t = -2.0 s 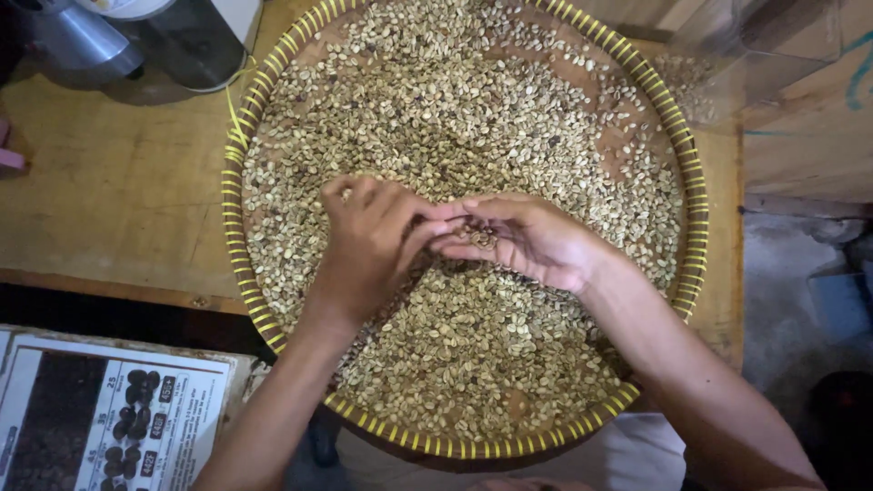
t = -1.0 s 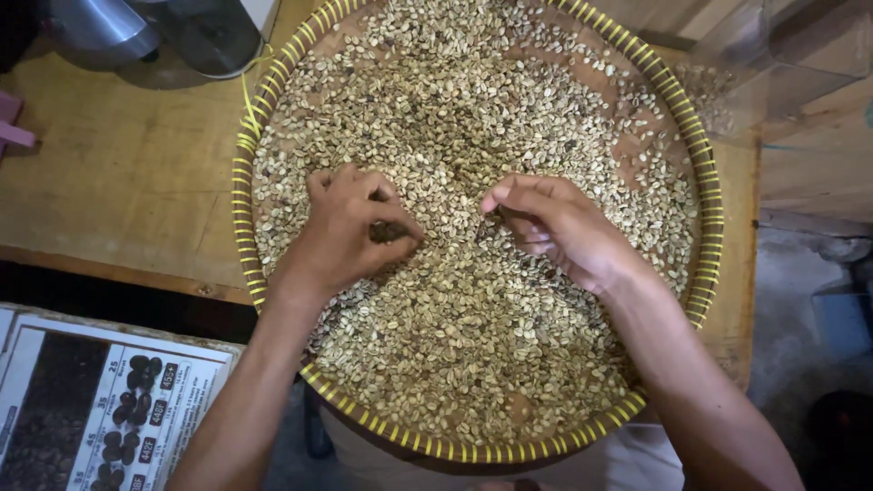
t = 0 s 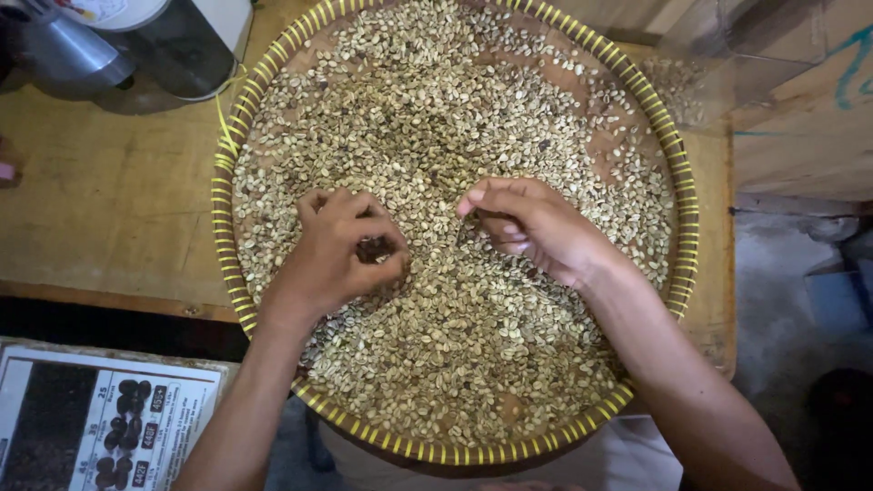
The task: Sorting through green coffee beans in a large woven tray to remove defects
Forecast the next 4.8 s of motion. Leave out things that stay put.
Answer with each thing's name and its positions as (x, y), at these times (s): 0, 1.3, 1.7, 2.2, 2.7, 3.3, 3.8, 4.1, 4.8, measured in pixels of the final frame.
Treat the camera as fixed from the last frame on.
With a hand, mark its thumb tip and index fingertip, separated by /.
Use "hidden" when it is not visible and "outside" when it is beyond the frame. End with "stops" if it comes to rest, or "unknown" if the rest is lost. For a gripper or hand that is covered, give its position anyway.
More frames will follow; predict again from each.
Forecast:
left hand: (407, 257)/(399, 252) (407, 244)/(390, 237) (415, 250)/(405, 246) (397, 235)/(394, 229) (390, 221)/(381, 211) (393, 226)/(398, 218) (461, 281)/(462, 274) (479, 290)/(479, 287) (480, 284)/(485, 284)
right hand: (478, 193)/(463, 213) (455, 215)/(417, 236) (450, 212)/(410, 239) (447, 220)/(409, 238) (455, 227)/(429, 219) (534, 142)/(540, 161) (490, 182)/(482, 204) (481, 183)/(472, 201) (475, 189)/(465, 202)

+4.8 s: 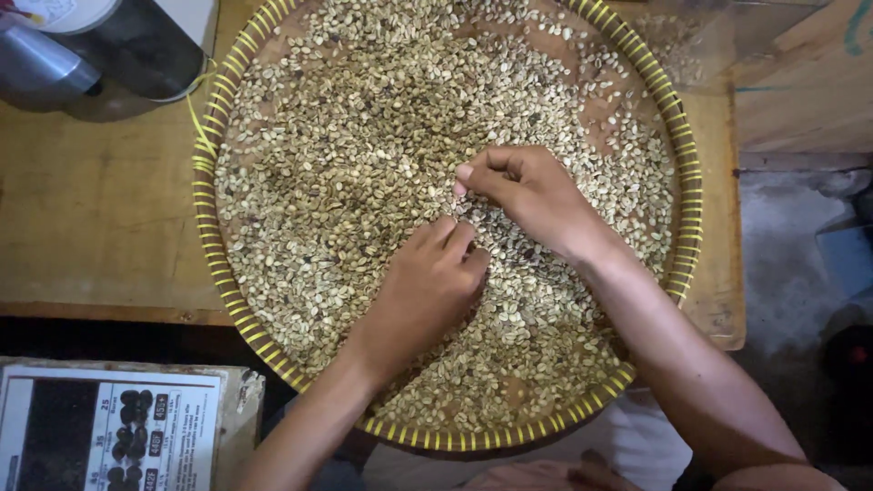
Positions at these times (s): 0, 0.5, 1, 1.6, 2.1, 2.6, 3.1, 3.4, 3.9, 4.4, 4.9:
small handful of defective coffee beans: hidden hidden (481, 210) (462, 232) (516, 192) (530, 170) (542, 169) (567, 166) (570, 149) hidden hidden
left hand: (475, 266)/(480, 266) (480, 263)/(470, 270) (347, 222)/(355, 223) (368, 203)/(392, 206) (351, 186)/(359, 170) (375, 190)/(344, 143) (398, 195)/(347, 148) (409, 196)/(351, 149) (408, 196)/(352, 149) (415, 195)/(356, 154) (415, 206)/(363, 161)
right hand: (460, 168)/(452, 182) (460, 177)/(455, 196) (453, 174)/(433, 196) (441, 194)/(410, 214) (514, 113)/(482, 119) (555, 93)/(495, 69) (549, 101)/(488, 68) (588, 80)/(542, 52) (601, 59)/(540, 34) (681, 19)/(697, 64) outside

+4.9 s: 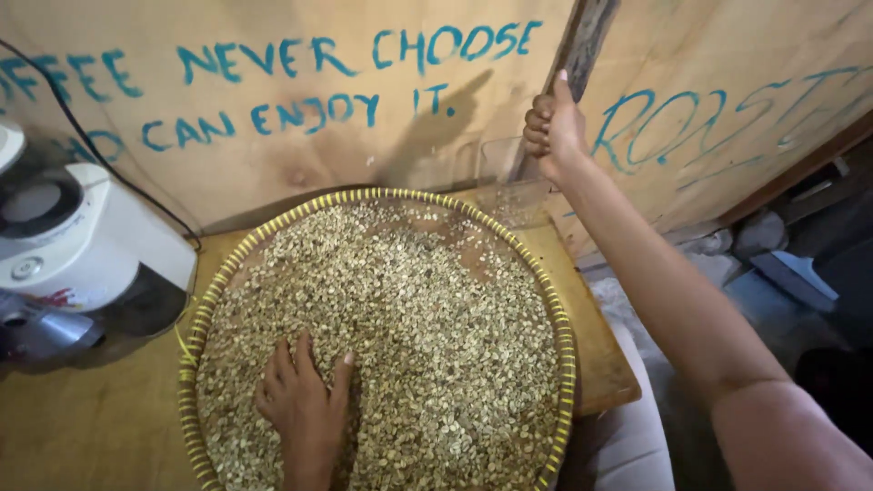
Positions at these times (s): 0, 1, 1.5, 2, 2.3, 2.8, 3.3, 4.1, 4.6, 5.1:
left hand: (347, 358)/(305, 336) (346, 357)/(306, 339) (349, 359)/(306, 337) (348, 365)/(313, 337) (333, 365)/(309, 336) (340, 365)/(330, 349) (312, 378)/(314, 341) (332, 367)/(330, 348) (347, 380)/(352, 372) (369, 379)/(362, 359)
right hand: (561, 72)/(550, 117) (540, 72)/(532, 117) (526, 113)/(521, 94) (418, 356)/(399, 281) (368, 392)/(341, 323) (393, 325)/(390, 317) (378, 402)/(381, 396) (392, 370)/(387, 366) (392, 383)/(378, 375) (397, 323)/(390, 328)

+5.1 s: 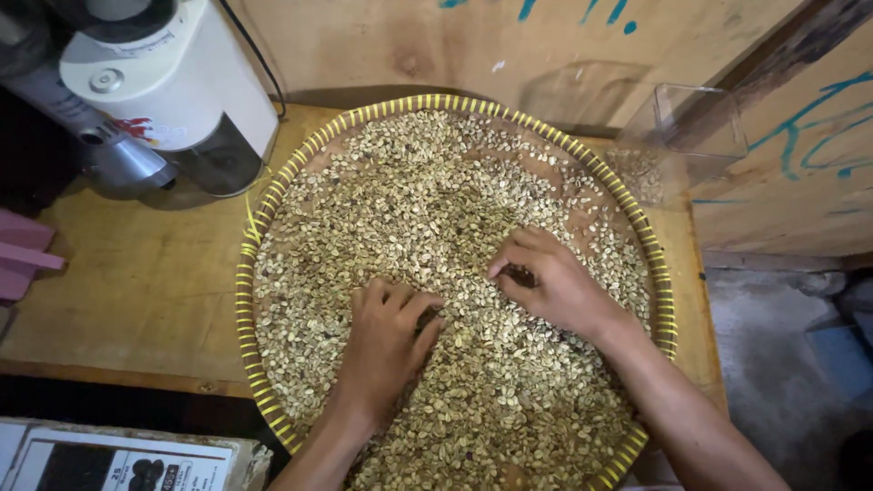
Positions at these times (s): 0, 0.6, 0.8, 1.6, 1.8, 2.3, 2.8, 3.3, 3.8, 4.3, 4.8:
left hand: (444, 326)/(440, 301) (426, 313)/(421, 295) (419, 309)/(412, 289) (414, 312)/(418, 309) (409, 315)/(416, 311) (407, 310)/(413, 292) (408, 310)/(412, 292) (409, 311)/(413, 293) (419, 307)/(426, 295) (421, 308)/(419, 299) (423, 311)/(423, 302)
right hand: (497, 278)/(487, 281) (468, 297)/(453, 278) (452, 323)/(433, 297) (452, 308)/(445, 301) (442, 292)/(439, 289) (430, 298)/(430, 288) (428, 294)/(427, 285) (425, 302)/(429, 289) (480, 222)/(474, 255) (464, 241)/(453, 247) (472, 243)/(463, 236)

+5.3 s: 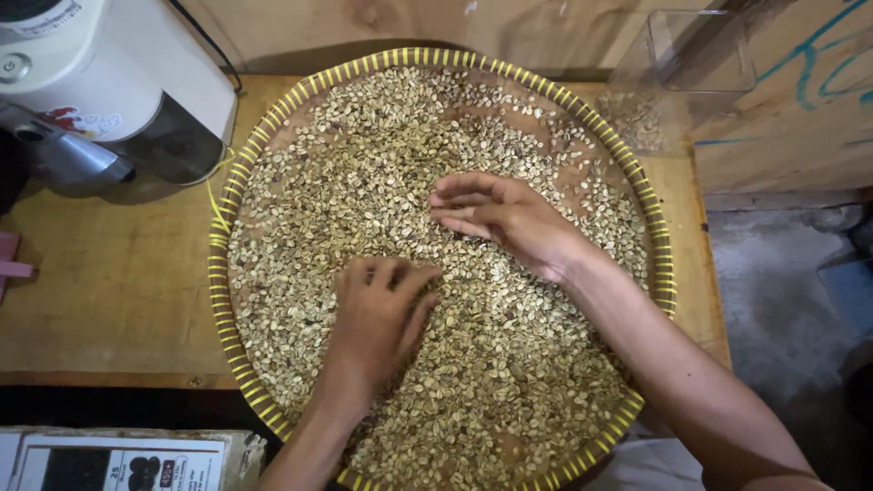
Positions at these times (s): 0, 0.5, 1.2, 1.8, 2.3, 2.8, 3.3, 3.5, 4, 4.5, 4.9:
left hand: (432, 298)/(437, 274) (406, 297)/(428, 279) (406, 287)/(426, 268) (432, 306)/(426, 300) (420, 296)/(411, 280) (389, 288)/(398, 279) (406, 295)/(408, 288) (409, 295)/(409, 288) (407, 296)/(409, 289) (411, 296)/(410, 287) (416, 292)/(418, 283)
right hand: (466, 214)/(437, 188) (480, 214)/(447, 179) (477, 199)/(447, 167) (440, 249)/(431, 245) (441, 312)/(421, 272) (457, 234)/(450, 226) (435, 273)/(423, 272) (432, 274)/(421, 271) (431, 252)/(423, 259) (448, 227)/(443, 247) (462, 210)/(452, 227)

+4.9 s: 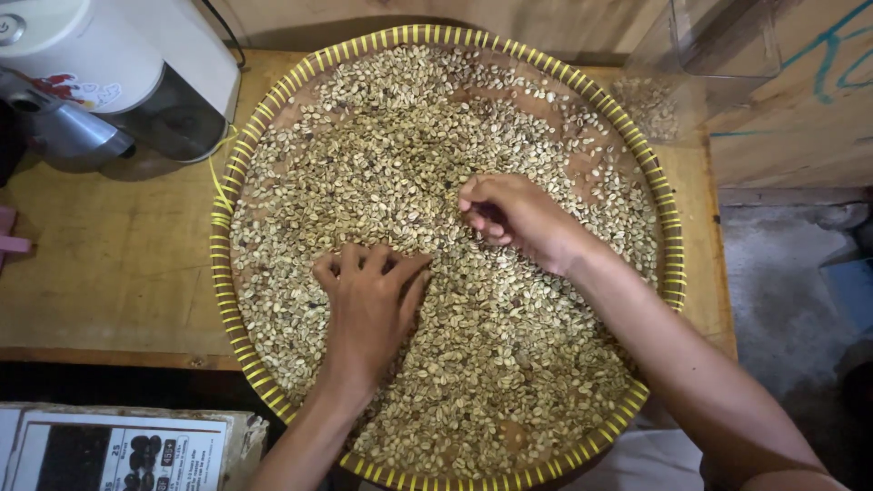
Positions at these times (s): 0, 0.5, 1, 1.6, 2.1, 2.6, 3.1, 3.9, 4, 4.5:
right hand: (471, 193)/(461, 210) (472, 180)/(443, 196) (494, 158)/(470, 186) (475, 198)/(465, 188) (458, 226)/(449, 222) (444, 239)/(437, 233) (444, 239)/(440, 236) (475, 184)/(471, 210) (480, 179)/(469, 208) (465, 193)/(463, 191)

